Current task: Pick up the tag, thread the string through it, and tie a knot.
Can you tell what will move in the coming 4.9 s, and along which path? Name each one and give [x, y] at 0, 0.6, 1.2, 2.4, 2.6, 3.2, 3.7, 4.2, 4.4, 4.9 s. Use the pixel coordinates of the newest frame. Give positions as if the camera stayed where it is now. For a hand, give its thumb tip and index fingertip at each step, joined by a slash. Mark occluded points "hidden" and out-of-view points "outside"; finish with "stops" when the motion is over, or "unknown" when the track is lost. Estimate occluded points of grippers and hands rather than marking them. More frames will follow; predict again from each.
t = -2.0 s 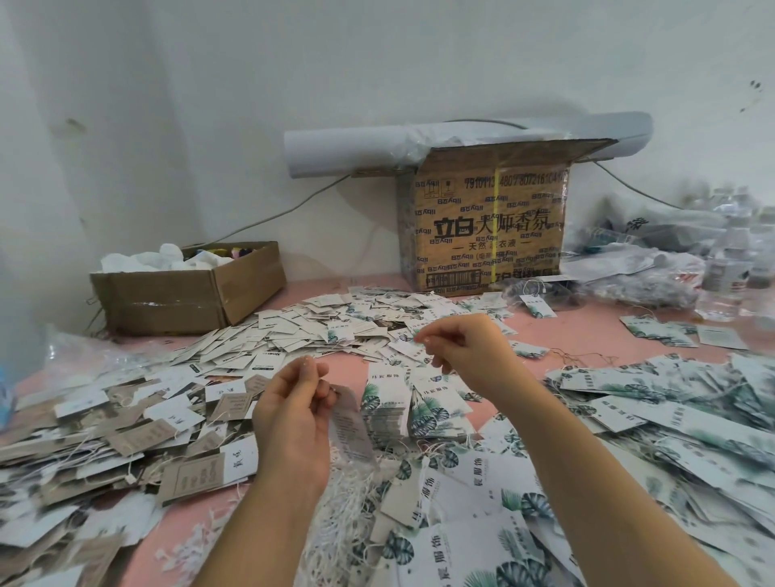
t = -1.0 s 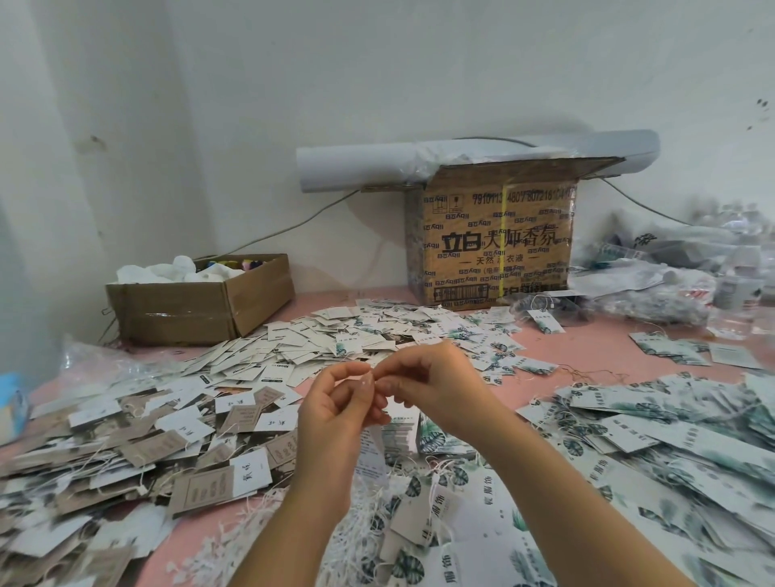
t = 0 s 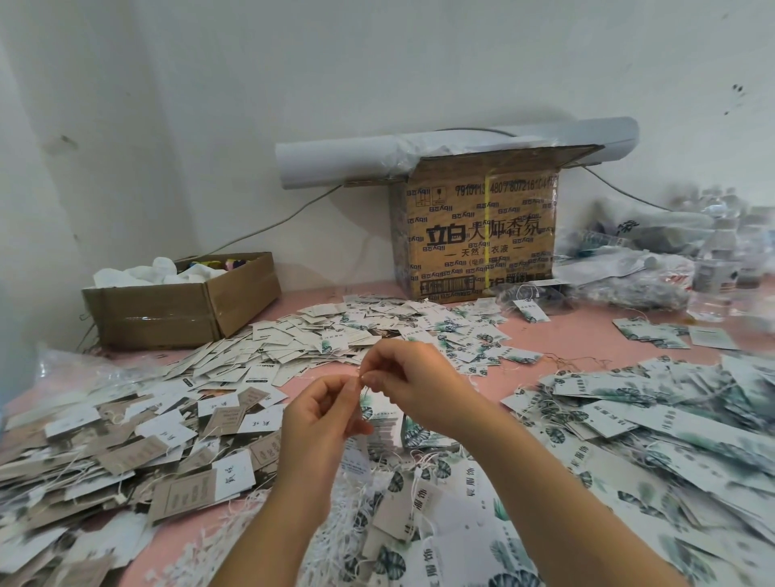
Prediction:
white leaf-print hang tag: [354, 458] [346, 462] [340, 465] [344, 464] [345, 464] [344, 463] [336, 438] [349, 430] [356, 420] [359, 419]
thin white string: [361, 379] [358, 378] [353, 375] [357, 374] [357, 373] [357, 375] [359, 378] [362, 349] [370, 343] [391, 352]
left hand: [355, 379]/[369, 382] [356, 379]/[366, 381] [355, 379]/[363, 377] [351, 375]/[361, 376] [351, 373]/[361, 376] [359, 377]/[365, 379] [357, 373]/[319, 358] [368, 384]/[346, 357] [354, 381]/[360, 375] [351, 363]/[341, 345]
right hand: [359, 374]/[358, 377] [361, 377]/[356, 380] [359, 379]/[352, 375] [363, 376]/[355, 372] [362, 378]/[356, 374] [359, 379]/[356, 378] [359, 372]/[356, 376] [369, 341]/[365, 346] [384, 328]/[380, 330] [406, 358]/[402, 357]

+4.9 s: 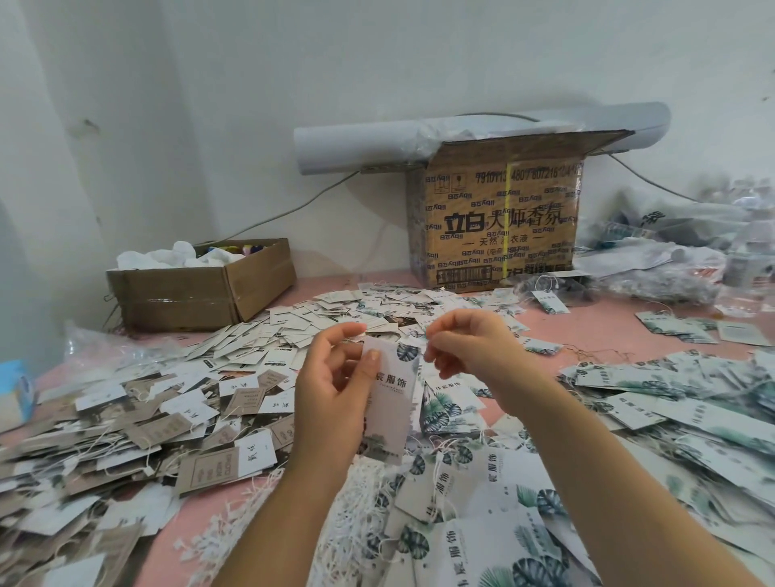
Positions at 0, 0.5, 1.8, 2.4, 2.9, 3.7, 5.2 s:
white leaf-print hang tag: [387, 399] [375, 392] [460, 483] stops
thin white string: hidden hidden [369, 439] [407, 382] [416, 369] hidden hidden
left hand: [376, 345]/[367, 327] [356, 338]/[344, 329] [375, 426]/[378, 444] [398, 381]/[404, 395] [375, 392]/[384, 407] [390, 414]/[386, 376] [396, 427]/[394, 384]
right hand: [429, 343]/[425, 342] [392, 342]/[368, 378] [439, 419]/[449, 429] [408, 362]/[412, 394] [460, 338]/[443, 348] [400, 383]/[419, 391] [415, 383]/[429, 404]

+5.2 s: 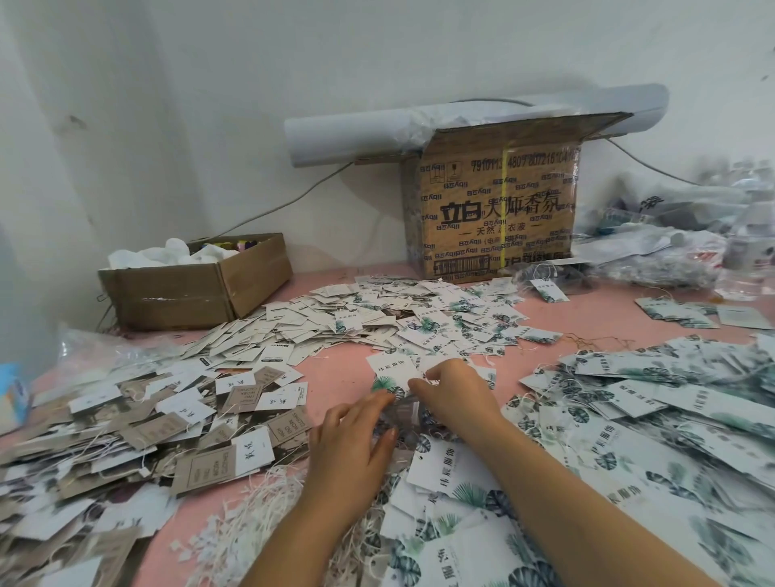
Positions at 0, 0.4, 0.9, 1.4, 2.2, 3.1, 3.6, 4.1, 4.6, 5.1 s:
white leaf-print card tag: [396, 373] [395, 370] [401, 368] [388, 394] [380, 411] stops
translucent leaf-print tag: [444, 393] [444, 393] [444, 393] [444, 393] [444, 393] [444, 393] [444, 393] [439, 395] [408, 383] [375, 385]
left hand: [395, 421]/[392, 378] [395, 421]/[392, 376] [395, 419]/[390, 377] [373, 391]/[368, 372] [367, 410]/[364, 393] [371, 414]/[367, 398] [371, 413]/[368, 399] [370, 412]/[368, 397] [370, 405]/[367, 398] [370, 374]/[336, 351]
right hand: [413, 376]/[428, 397] [414, 370]/[418, 365] [408, 377]/[419, 381] [391, 405]/[414, 408] [437, 397]/[476, 400] [433, 391]/[460, 401] [448, 380]/[449, 369] [446, 378]/[449, 379] [415, 368]/[404, 367] [398, 382]/[394, 380]

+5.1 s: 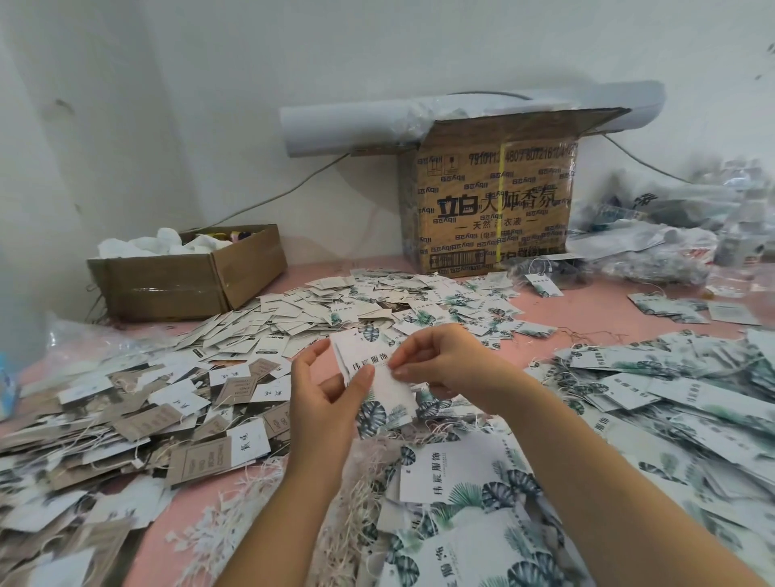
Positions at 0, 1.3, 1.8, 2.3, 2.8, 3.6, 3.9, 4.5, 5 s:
white leaf-print card tag: [383, 403] [417, 402] [393, 389] [390, 383] [369, 369] [387, 392] [393, 392] [401, 376] [387, 387]
translucent leaf-print tag: [375, 375] [409, 387] [388, 381] [389, 376] [369, 369] [388, 392] [394, 392] [406, 375] [391, 387]
thin white string: hidden hidden hidden hidden [400, 318] [392, 330] [394, 330] [381, 338] [370, 346]
left hand: [368, 366]/[334, 343] [400, 382]/[416, 371] [385, 367]/[399, 360] [387, 360]/[398, 351] [360, 348]/[376, 349] [386, 350]/[395, 375] [379, 347]/[398, 354] [372, 359]/[387, 348] [369, 352]/[378, 353]
right hand: [396, 374]/[392, 371] [421, 370]/[396, 358] [411, 373]/[406, 382] [398, 367]/[395, 369] [402, 319]/[404, 322] [391, 329]/[394, 339] [392, 331]/[396, 340] [381, 339]/[386, 347] [375, 351]/[381, 356]

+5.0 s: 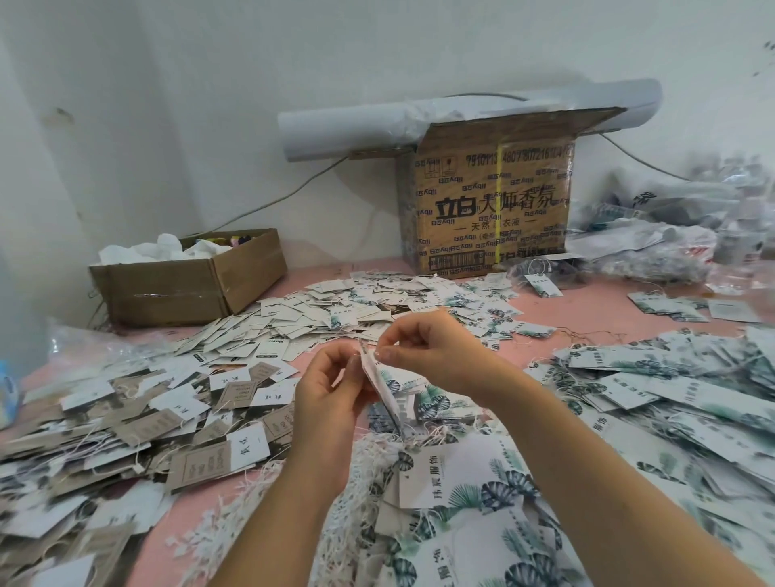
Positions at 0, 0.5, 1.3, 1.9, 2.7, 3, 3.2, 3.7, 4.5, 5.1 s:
white leaf-print card tag: [384, 390] [346, 397] [371, 410] [387, 419] [392, 420] [393, 421] [397, 421] [394, 426] [373, 391] [376, 361]
translucent leaf-print tag: [386, 390] [348, 397] [373, 410] [387, 418] [392, 419] [393, 420] [397, 420] [394, 425] [373, 391] [376, 361]
thin white string: [367, 349] [367, 339] [381, 341] [387, 357] [386, 351] [384, 351] [383, 352] [388, 362] [397, 330] hidden
left hand: [365, 355]/[374, 356] [311, 350]/[306, 348] [372, 346]/[362, 349] [384, 351]/[372, 350] [386, 355]/[370, 343] [390, 360]/[373, 347] [394, 361]/[371, 348] [397, 366]/[382, 356] [367, 375]/[372, 368] [357, 340]/[349, 332]
right hand: [372, 353]/[377, 359] [444, 323]/[425, 329] [390, 333]/[386, 327] [375, 339]/[383, 342] [378, 347]/[390, 349] [375, 354]/[388, 355] [378, 356]/[388, 360] [386, 367]/[391, 367] [396, 303]/[400, 310] [375, 326]/[364, 343]

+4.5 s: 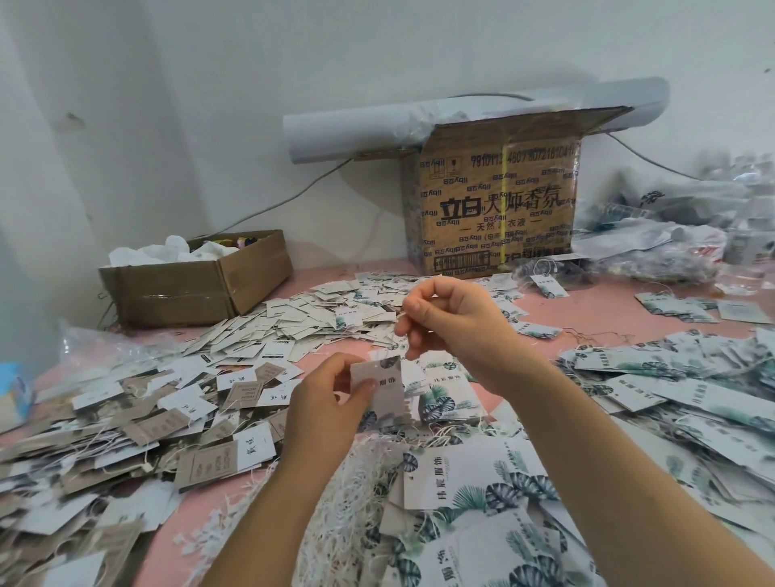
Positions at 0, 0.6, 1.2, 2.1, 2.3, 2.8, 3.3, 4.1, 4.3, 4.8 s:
white leaf-print card tag: [378, 392] [380, 363] [466, 446] [469, 475] stops
translucent leaf-print tag: [378, 392] [380, 363] [466, 446] [469, 475] stops
white leaf-print card tag: [397, 370] [397, 370] [397, 370] [397, 370] [397, 370] [397, 370] [397, 370] [397, 373] [393, 370] [368, 368]
thin white string: hidden hidden [372, 438] [395, 387] [405, 388] [427, 343] hidden hidden hidden hidden
left hand: [372, 376]/[376, 369] [361, 341]/[353, 334] [380, 433]/[379, 423] [392, 386]/[403, 391] [393, 386]/[403, 396] [393, 393]/[401, 400] [394, 398]/[389, 363] [396, 406]/[389, 373] [395, 403]/[387, 374] [374, 370]/[385, 387]
right hand: [401, 305]/[404, 311] [379, 328]/[369, 344] [431, 417]/[432, 431] [387, 399]/[396, 413] [401, 365]/[412, 384] [469, 285]/[475, 305] [415, 367]/[410, 350] [418, 365]/[436, 354] [417, 368]/[426, 369] [370, 396]/[408, 389]

